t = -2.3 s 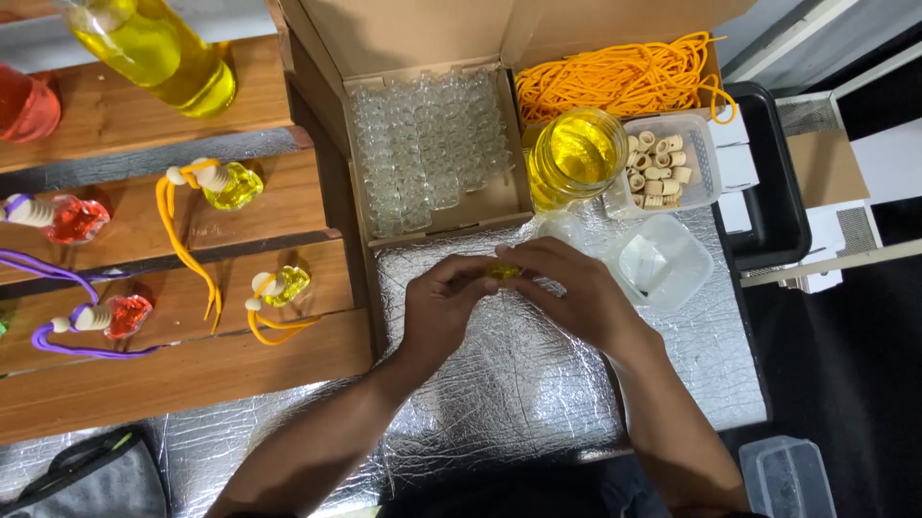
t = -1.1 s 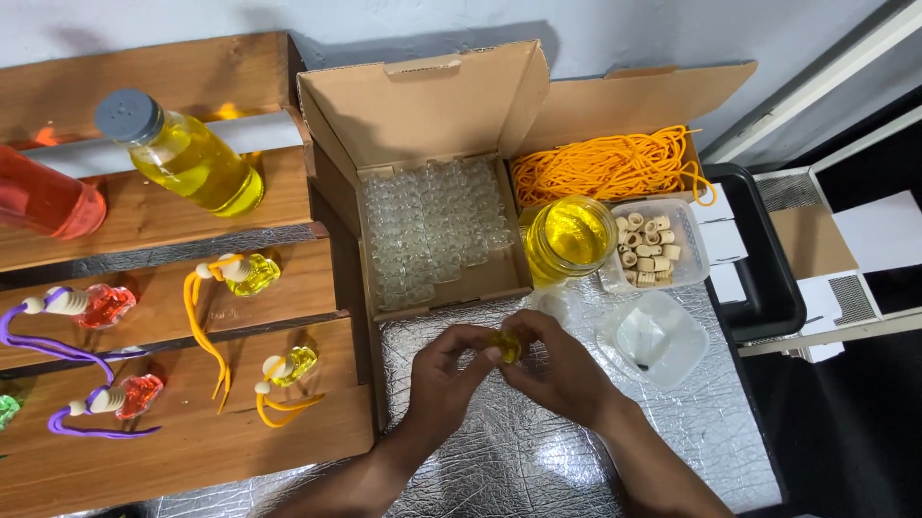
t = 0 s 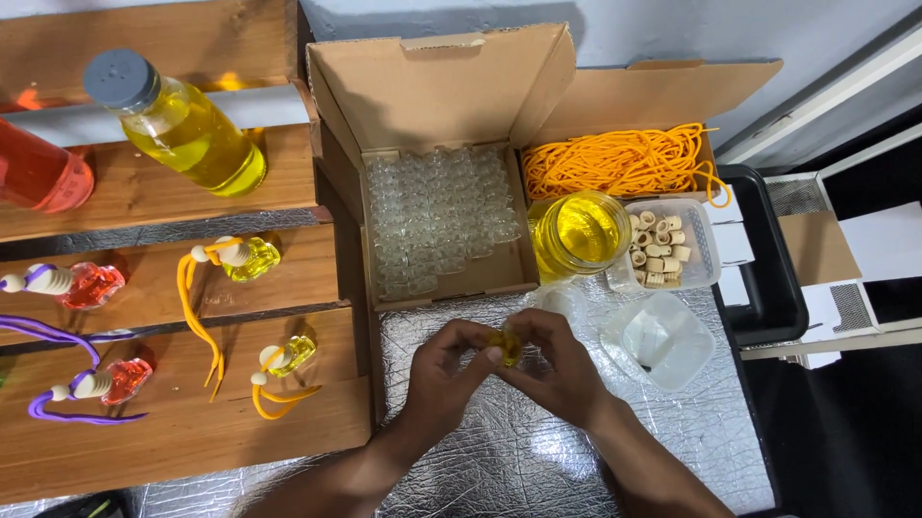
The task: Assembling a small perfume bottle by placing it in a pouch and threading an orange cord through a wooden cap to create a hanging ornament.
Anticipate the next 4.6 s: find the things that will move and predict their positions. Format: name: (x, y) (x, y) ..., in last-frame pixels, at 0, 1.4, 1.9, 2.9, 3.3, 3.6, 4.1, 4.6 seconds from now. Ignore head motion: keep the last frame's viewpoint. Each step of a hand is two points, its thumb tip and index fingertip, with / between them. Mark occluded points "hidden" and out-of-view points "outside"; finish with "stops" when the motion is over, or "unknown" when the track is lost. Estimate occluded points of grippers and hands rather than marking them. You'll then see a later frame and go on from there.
left hand: (500, 352)/(496, 343) (505, 357)/(502, 342) (506, 359)/(503, 343) (501, 356)/(502, 338) (502, 356)/(504, 339) (502, 356)/(503, 339) (504, 355)/(501, 335) (480, 347)/(488, 319)

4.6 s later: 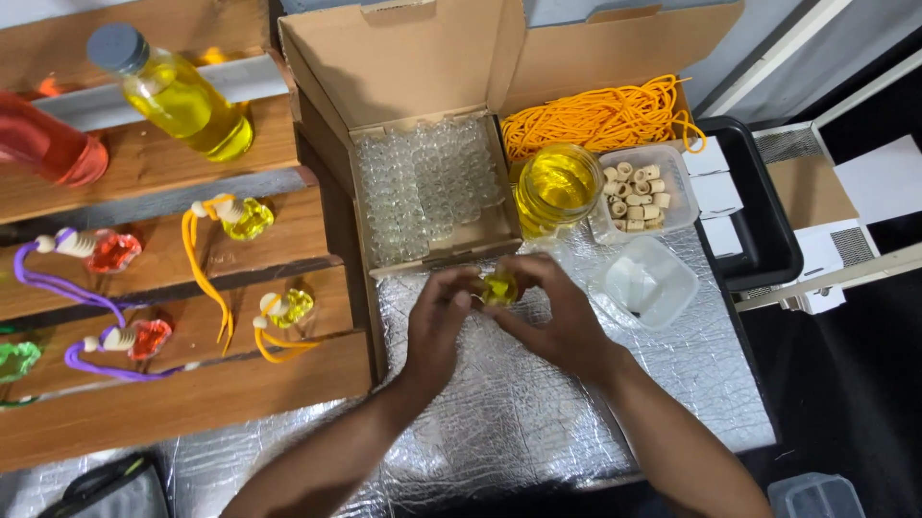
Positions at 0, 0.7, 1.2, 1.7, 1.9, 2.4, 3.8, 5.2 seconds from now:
small glass perfume bottle with yellow liquid: (497, 289) (519, 299) (506, 296) (511, 300) (519, 293) (537, 287) (507, 313) (492, 312)
dark gray cloth with green underside: (104, 489) (104, 489) (111, 507) (348, 497) (440, 423) (486, 331) (494, 322) (491, 323)
left hand: (466, 293)/(475, 272) (456, 444)/(433, 462) (135, 470)/(87, 500) (377, 488)/(380, 490) (466, 399)/(457, 394) (527, 364)/(512, 308) (485, 321)/(468, 318) (465, 309)/(473, 298)
right hand: (492, 312)/(502, 260) (509, 323)/(527, 271) (498, 321)/(514, 267) (501, 325)/(518, 272) (512, 309)/(534, 259) (528, 302)/(557, 254) (508, 341)/(496, 297) (497, 338)/(486, 292)

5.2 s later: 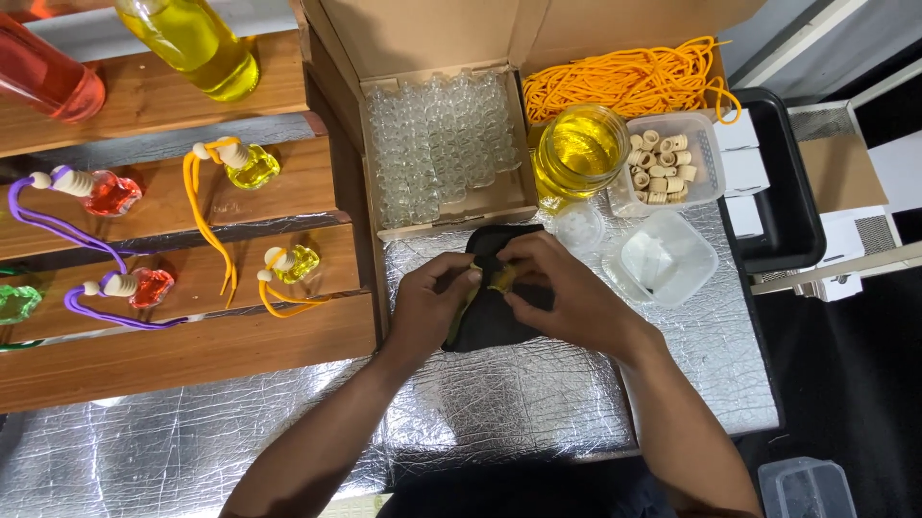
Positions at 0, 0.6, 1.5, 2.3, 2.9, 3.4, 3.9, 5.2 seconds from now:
left hand: (474, 273)/(482, 261) (471, 268)/(477, 262) (463, 265)/(469, 263) (455, 262)/(470, 252) (471, 269)/(473, 265) (485, 280)/(477, 266) (490, 279)/(482, 268) (491, 288)/(489, 264)
right hand: (507, 302)/(498, 255) (495, 278)/(496, 272) (497, 282)/(490, 252) (513, 258)/(492, 257) (493, 274)/(492, 269) (503, 276)/(501, 267) (512, 260)/(489, 242) (507, 261)/(515, 269)

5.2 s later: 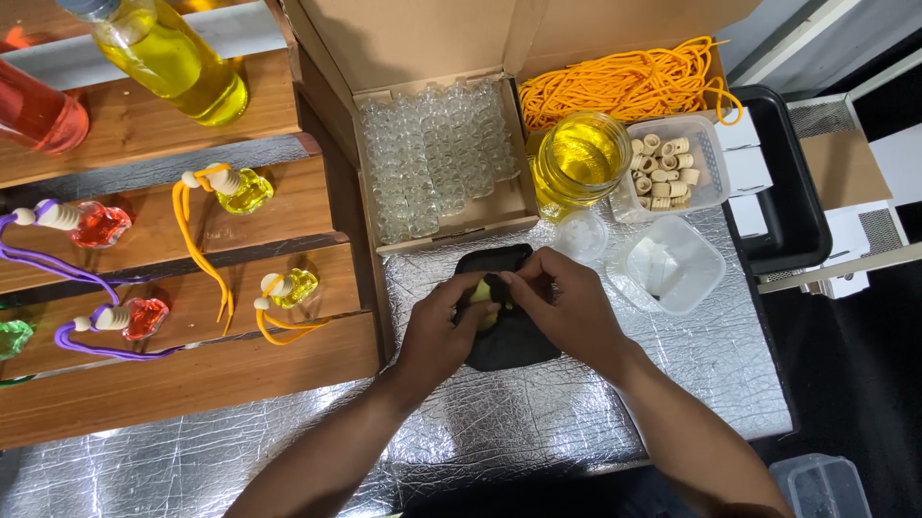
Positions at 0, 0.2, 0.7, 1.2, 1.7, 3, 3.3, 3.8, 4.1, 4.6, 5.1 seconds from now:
left hand: (492, 303)/(489, 278) (487, 306)/(487, 275) (480, 290)/(484, 282) (498, 307)/(497, 270) (492, 304)/(481, 273) (447, 284)/(486, 279) (492, 293)/(483, 268) (503, 317)/(488, 271) (499, 314)/(484, 277) (487, 308)/(495, 272) (504, 317)/(496, 279)
right hand: (507, 275)/(516, 283) (496, 287)/(505, 293) (497, 290)/(488, 275) (502, 280)/(503, 274) (506, 279)/(508, 281) (497, 291)/(503, 294) (501, 285)/(508, 288) (499, 276)/(506, 282) (505, 273)/(511, 281) (495, 290)/(501, 293) (506, 274)/(510, 283)

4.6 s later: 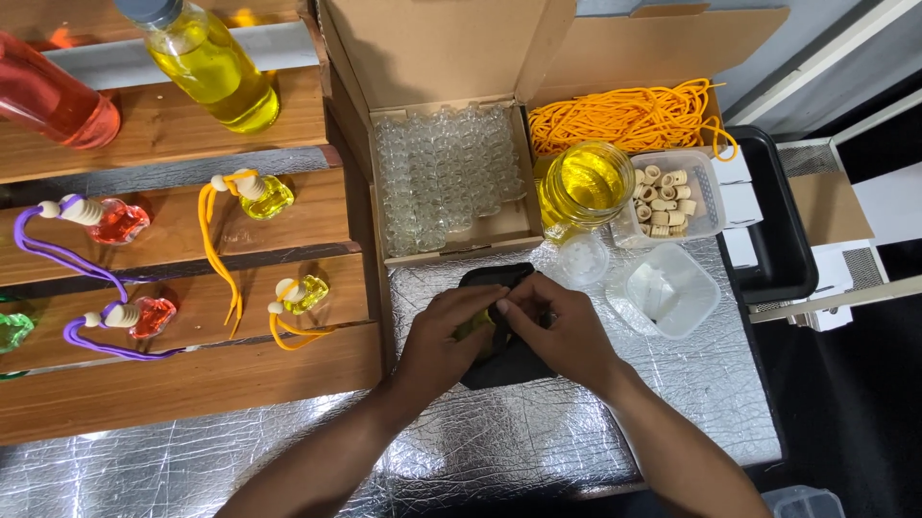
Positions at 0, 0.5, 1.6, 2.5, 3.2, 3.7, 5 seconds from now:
small glass perfume bottle with yellow liquid: (493, 317) (498, 309) (508, 304) (512, 311) (512, 315) (508, 308) (493, 314)
left hand: (491, 323)/(501, 288) (507, 332)/(499, 295) (485, 312)/(485, 309) (483, 314)/(498, 304) (497, 321)/(504, 297) (496, 322)/(493, 298) (494, 328)/(497, 299)
right hand: (500, 306)/(505, 309) (511, 291)/(514, 300) (525, 282)/(513, 286) (522, 284)/(523, 296) (516, 284)/(522, 309) (517, 279)/(518, 300) (505, 309)/(505, 308)

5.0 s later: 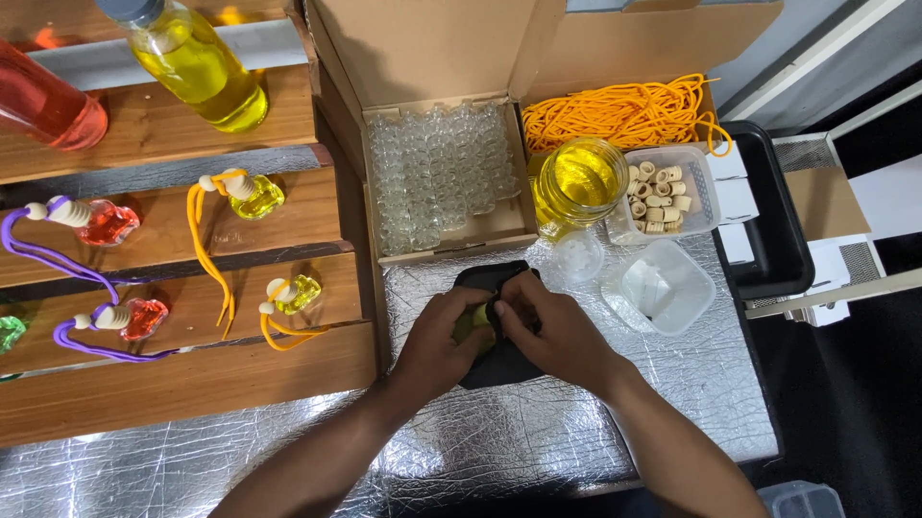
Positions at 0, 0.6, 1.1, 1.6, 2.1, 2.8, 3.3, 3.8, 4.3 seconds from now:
small glass perfume bottle with yellow liquid: (488, 312) (486, 314) (486, 314) (486, 313) (497, 305) (489, 312) (483, 305) (513, 289) (544, 277)
left hand: (490, 326)/(492, 297) (485, 319)/(480, 300) (478, 320)/(485, 294) (483, 322)/(483, 299) (502, 325)/(491, 289) (483, 320)/(484, 296) (469, 314)/(487, 285) (471, 320)/(469, 264) (527, 371)/(544, 344)
right hand: (500, 307)/(501, 306) (500, 308)/(493, 303) (494, 303)/(484, 292) (494, 307)/(479, 294) (512, 295)/(514, 295) (497, 298)/(495, 306) (494, 307)/(497, 294) (527, 281)/(532, 278) (560, 273)/(566, 271)

